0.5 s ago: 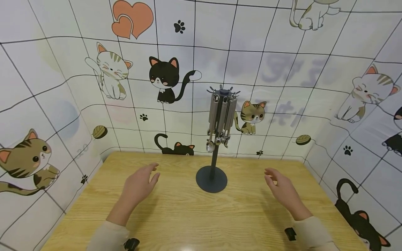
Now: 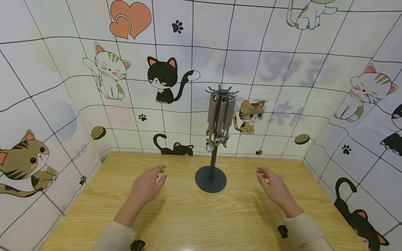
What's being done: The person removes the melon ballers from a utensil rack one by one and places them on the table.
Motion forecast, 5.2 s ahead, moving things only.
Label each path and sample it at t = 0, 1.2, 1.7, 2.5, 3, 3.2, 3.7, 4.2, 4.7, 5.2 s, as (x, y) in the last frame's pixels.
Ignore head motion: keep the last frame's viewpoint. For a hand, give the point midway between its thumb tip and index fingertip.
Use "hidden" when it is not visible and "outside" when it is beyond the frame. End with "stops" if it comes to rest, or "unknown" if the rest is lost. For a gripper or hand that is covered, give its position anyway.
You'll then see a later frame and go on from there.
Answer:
left hand: (169, 172) (189, 165) (195, 158) (199, 133) (204, 115) (205, 104) (211, 92) stops
right hand: (260, 171) (246, 165) (242, 160) (239, 145) (239, 139) (238, 138) (238, 134) (236, 127) (232, 124) (230, 124)

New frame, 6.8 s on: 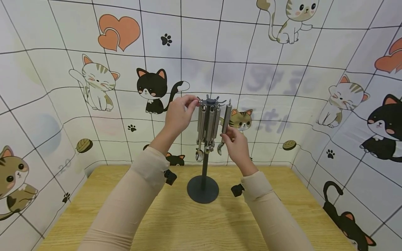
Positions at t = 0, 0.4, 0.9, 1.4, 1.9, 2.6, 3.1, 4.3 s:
large steel melon baller: (225, 129) (227, 133) (228, 142) (230, 152) (234, 165) (235, 176) (235, 183) (234, 186)
right hand: (225, 131) (228, 136) (230, 144) (233, 154) (236, 166) (238, 178) (237, 186) (238, 191)

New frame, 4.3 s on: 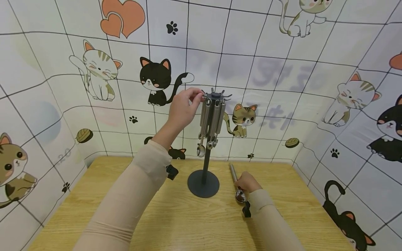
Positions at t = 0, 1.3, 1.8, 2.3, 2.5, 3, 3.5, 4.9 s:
right hand: (239, 187) (238, 162) (232, 144) (231, 134) (229, 132) (226, 128) (223, 127) (221, 129)

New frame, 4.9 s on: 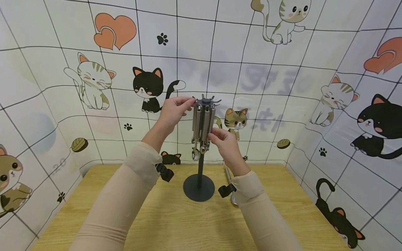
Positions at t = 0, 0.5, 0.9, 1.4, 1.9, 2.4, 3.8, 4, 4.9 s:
small steel melon baller: (210, 128) (211, 128) (213, 128) (215, 130) (222, 136) (231, 144) (242, 184) (241, 186) (243, 190)
right hand: (212, 132) (213, 131) (215, 130) (217, 132) (223, 137) (232, 148) (245, 184) (245, 188) (247, 193)

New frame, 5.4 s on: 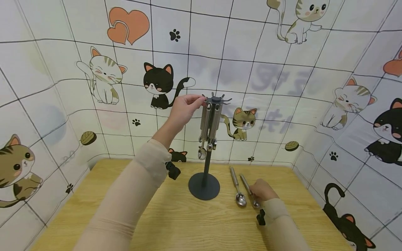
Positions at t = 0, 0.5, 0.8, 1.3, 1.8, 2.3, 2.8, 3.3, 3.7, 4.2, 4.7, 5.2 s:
small steel melon baller: (214, 128) (214, 128) (214, 128) (214, 128) (214, 128) (214, 129) (214, 129) (215, 128) (215, 129) (215, 131) (215, 132) (217, 138)
right hand: (256, 191) (243, 166) (233, 148) (223, 135) (214, 134) (213, 134) (213, 135) (215, 134) (215, 135) (214, 137) (215, 138) (217, 143)

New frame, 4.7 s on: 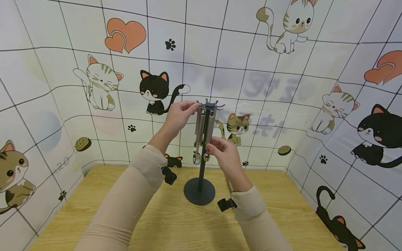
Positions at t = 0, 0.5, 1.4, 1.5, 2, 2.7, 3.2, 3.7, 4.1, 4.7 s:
small steel melon baller: (209, 136) (211, 142) (222, 148) (223, 148) (224, 153) (224, 165) (222, 176) (222, 186) (223, 191) (222, 194)
right hand: (210, 142) (211, 146) (222, 151) (223, 152) (224, 157) (226, 167) (225, 176) (225, 185) (226, 189) (225, 195)

